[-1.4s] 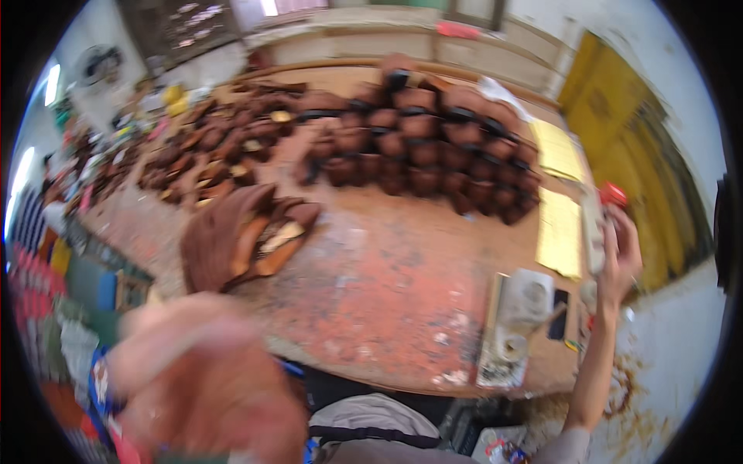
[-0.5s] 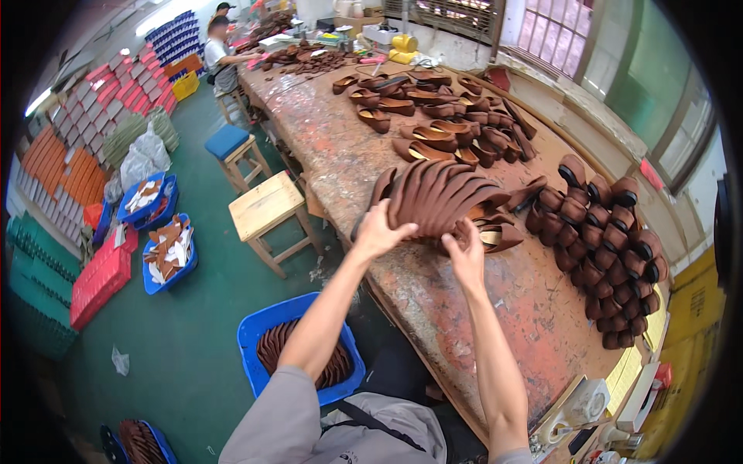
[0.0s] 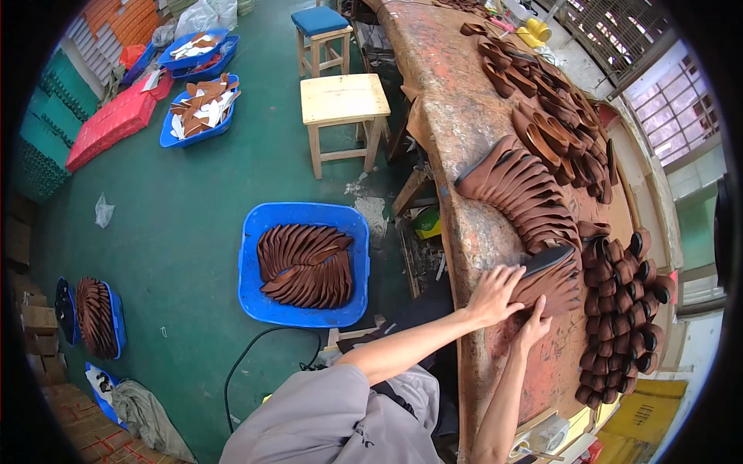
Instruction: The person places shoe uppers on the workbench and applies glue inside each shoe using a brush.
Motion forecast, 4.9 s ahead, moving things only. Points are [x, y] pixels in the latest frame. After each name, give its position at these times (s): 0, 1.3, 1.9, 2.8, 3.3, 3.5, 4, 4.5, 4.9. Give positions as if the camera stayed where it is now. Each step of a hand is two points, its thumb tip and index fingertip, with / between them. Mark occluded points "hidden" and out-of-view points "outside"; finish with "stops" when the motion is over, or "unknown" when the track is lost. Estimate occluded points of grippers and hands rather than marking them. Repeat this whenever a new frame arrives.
wooden-handled glue brush: [539, 455] [539, 455] [539, 455] [539, 455] outside outside outside outside outside
small nested stack of brown shoes: [548, 282] [532, 287] [527, 269] stops
brown pointed flat shoe: hidden hidden [560, 371] [527, 399] stops
brown pointed flat shoe: hidden hidden [530, 335] [536, 352] [533, 347] stops
left hand: [522, 305]/[519, 263] [477, 289]/[514, 253] [534, 324]/[557, 316] [471, 394]/[500, 385] [473, 402]/[488, 397] [469, 408]/[482, 401] [518, 409]/[543, 402] [508, 414]/[536, 402] [470, 426]/[504, 393]
right hand: [543, 297]/[547, 294] [512, 279]/[501, 282] [542, 361]/[527, 380] outside [523, 460]/[523, 461] [517, 461]/[519, 461] outside outside outside

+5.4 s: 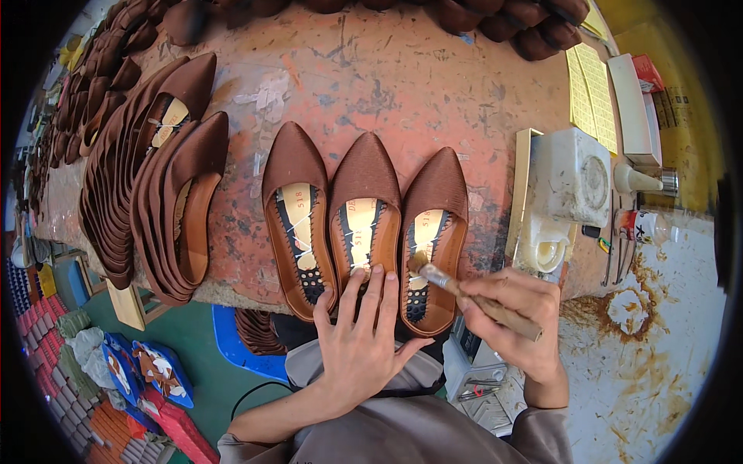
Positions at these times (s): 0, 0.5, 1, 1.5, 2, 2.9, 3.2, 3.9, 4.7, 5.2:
wooden-handled glue brush: [476, 299] [480, 303] [462, 305] [596, 292] [584, 332] [403, 325] [400, 281] [378, 284] [583, 309] [581, 326]
left hand: [426, 340]/[389, 277] [424, 342]/[389, 279] [419, 341]/[388, 277] [385, 310]/[382, 260] [363, 199]/[387, 160] [358, 206]/[370, 175] [357, 203]/[368, 175] [330, 174]/[357, 147] [306, 199]/[325, 149] [321, 194]/[325, 159]
right hand: [463, 304]/[466, 286] [468, 308]/[467, 293] [450, 307]/[454, 285] [590, 289]/[593, 284] [573, 306]/[576, 304] [401, 329]/[393, 313] [402, 304]/[389, 285] [380, 284]/[376, 265] [576, 302]/[583, 298] [580, 318]/[584, 311]

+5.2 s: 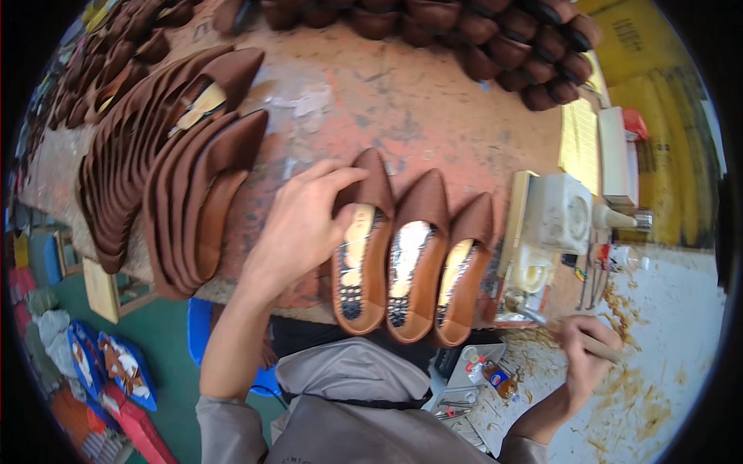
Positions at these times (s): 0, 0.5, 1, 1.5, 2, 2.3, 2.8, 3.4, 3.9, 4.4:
wooden-handled glue brush: [565, 332] [403, 300] [401, 282] [371, 267] [542, 305] [581, 299] [627, 322] [606, 294] [596, 291] [592, 291]
small nested stack of brown shoes: [200, 200] [200, 200] [200, 200] [200, 200] [200, 200] [200, 200] [200, 193] [200, 186] [312, 173] hidden
brown pointed flat shoe: [464, 267] [464, 267] [464, 267] [464, 267] [464, 267] [463, 257] [299, 97] hidden hidden hidden
brown pointed flat shoe: [417, 255] [417, 255] [417, 255] [417, 255] [417, 255] [413, 243] [186, 100] hidden hidden hidden
brown pointed flat shoe: [362, 241] [362, 241] [362, 241] [362, 241] [362, 241] [359, 228] [138, 132] hidden hidden hidden
left hand: [349, 206]/[356, 174] [351, 208]/[361, 174] [357, 197]/[360, 176] [344, 185]/[348, 174] [376, 309]/[381, 302] [437, 335]/[440, 295] [323, 283]/[247, 160] [204, 229]/[180, 220] [270, 207]/[263, 181] [272, 207]/[245, 197]
right hand: [564, 326]/[566, 322] [388, 302]/[385, 287] [388, 273]/[383, 260] [369, 268]/[367, 246] [556, 305]/[549, 291] [594, 302]/[589, 285] [641, 328]/[632, 307] [618, 297]/[614, 277] [609, 297]/[605, 277] [602, 296]/[599, 280]

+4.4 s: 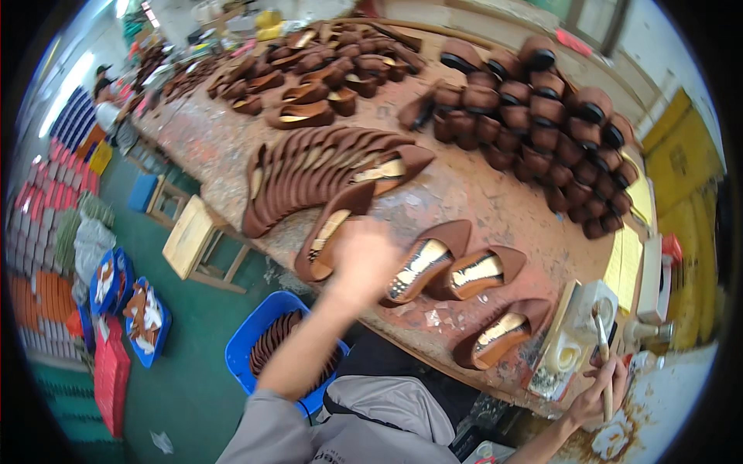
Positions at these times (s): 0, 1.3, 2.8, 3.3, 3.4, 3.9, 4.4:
wooden-handled glue brush: [605, 362] [582, 385] [531, 354] [525, 345] [526, 358] [514, 350] [584, 380]
brown pointed flat shoe: [502, 333] [496, 329] [515, 317] stops
brown pointed flat shoe: [476, 273] [472, 300] [488, 300] stops
brown pointed flat shoe: [425, 262] [440, 281] [462, 274] stops
left hand: [402, 256]/[384, 242] [447, 389]/[455, 359] [498, 306]/[500, 299] [498, 306]/[501, 299] [499, 306]/[502, 299] [498, 302]/[504, 293] [482, 279]/[497, 266]
right hand: [612, 364]/[611, 355] [581, 376]/[585, 373] [523, 355]/[529, 346] [514, 358]/[517, 345] [516, 351]/[522, 340] [509, 349]/[518, 332] [582, 375]/[585, 371]

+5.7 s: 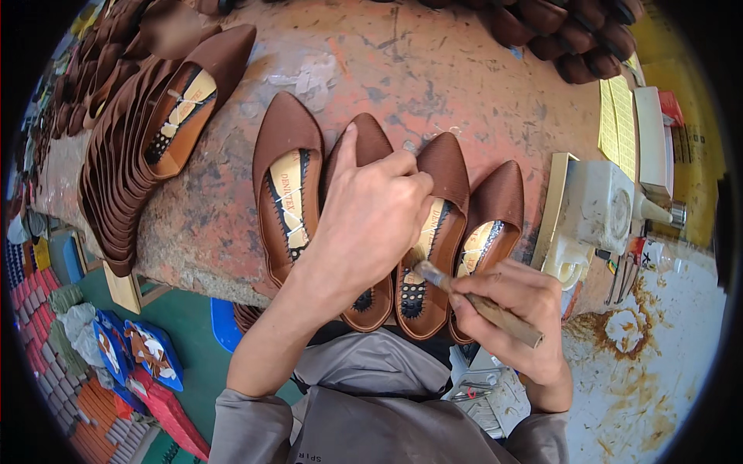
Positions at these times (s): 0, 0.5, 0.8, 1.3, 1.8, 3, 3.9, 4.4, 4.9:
wooden-handled glue brush: [476, 302] [475, 305] [451, 318] [482, 349] [592, 318] [429, 274] [407, 291] [435, 332] [594, 317]
left hand: [423, 199]/[416, 192] [421, 200]/[416, 193] [419, 198]/[415, 193] [331, 198]/[310, 181] [334, 241]/[318, 192] [376, 184]/[379, 169] [375, 183]/[379, 162] [299, 158]/[316, 115] [299, 174]/[318, 150]
right hand: [459, 301]/[459, 286] [461, 303]/[457, 285] [449, 307]/[452, 293] [472, 339]/[481, 327] [584, 305]/[587, 302] [406, 275]/[407, 254] [402, 279]/[398, 267] [423, 319]/[431, 303] [589, 306]/[592, 300]

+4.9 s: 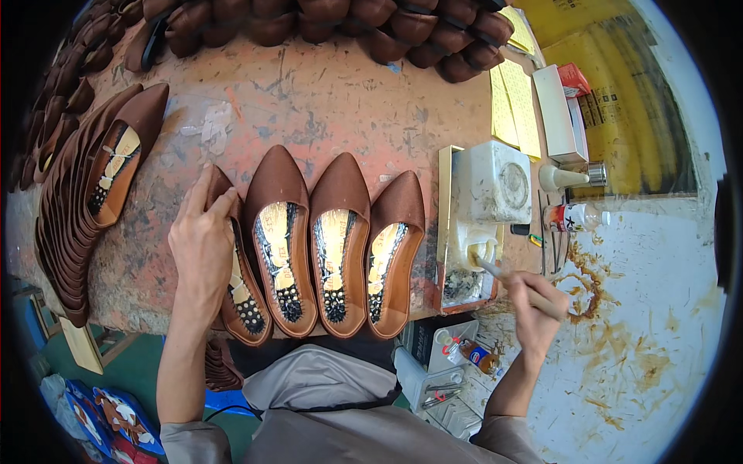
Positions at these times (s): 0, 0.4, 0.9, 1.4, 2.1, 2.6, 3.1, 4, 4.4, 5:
wooden-handled glue brush: [520, 288] [522, 301] [452, 305] [270, 327] [261, 283] [279, 342] [545, 255] [561, 248] [550, 246] [544, 260]
brown pointed flat shoe: [125, 155] [125, 155] [125, 155] [125, 155] [125, 155] [125, 155] [125, 155] [125, 155] [133, 145] [317, 192]
left hand: [213, 212]/[226, 189] [194, 236]/[187, 193] [213, 232]/[207, 218] [213, 233]/[207, 219] [210, 235]/[207, 220] [172, 272]/[152, 234] [376, 352]/[386, 299] unknown
right hand: [512, 279]/[513, 272] [508, 293]/[513, 291] [475, 308]/[473, 296] [265, 339]/[254, 325] [259, 278]/[243, 264] [274, 327]/[260, 317] [561, 254]/[548, 238] [580, 252]/[562, 234] [568, 244]/[552, 229] [564, 259]/[549, 240]

